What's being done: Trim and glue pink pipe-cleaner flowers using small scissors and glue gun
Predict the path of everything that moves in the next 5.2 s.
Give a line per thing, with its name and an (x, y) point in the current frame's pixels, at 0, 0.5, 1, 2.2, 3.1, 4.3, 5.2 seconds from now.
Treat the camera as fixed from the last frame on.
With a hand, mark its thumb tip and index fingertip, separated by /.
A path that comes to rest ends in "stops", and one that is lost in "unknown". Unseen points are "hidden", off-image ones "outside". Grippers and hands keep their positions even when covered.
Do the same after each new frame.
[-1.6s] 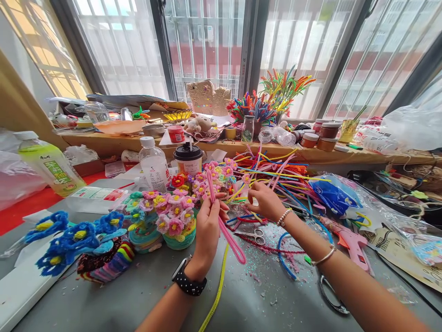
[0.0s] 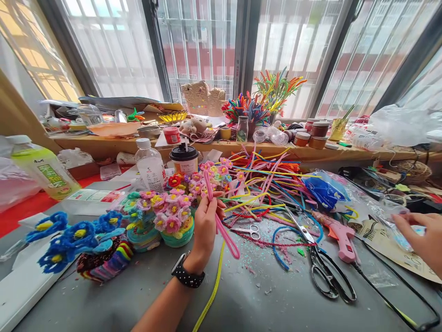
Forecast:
folded pink pipe cleaners: (219, 221) (220, 222) (224, 226) (224, 239) stops
left hand: (216, 199)/(220, 194) (221, 201)/(225, 196) (227, 203)/(232, 200) (226, 210)/(231, 212) (226, 211)/(230, 211) (222, 209)/(225, 208) (220, 207)/(225, 205)

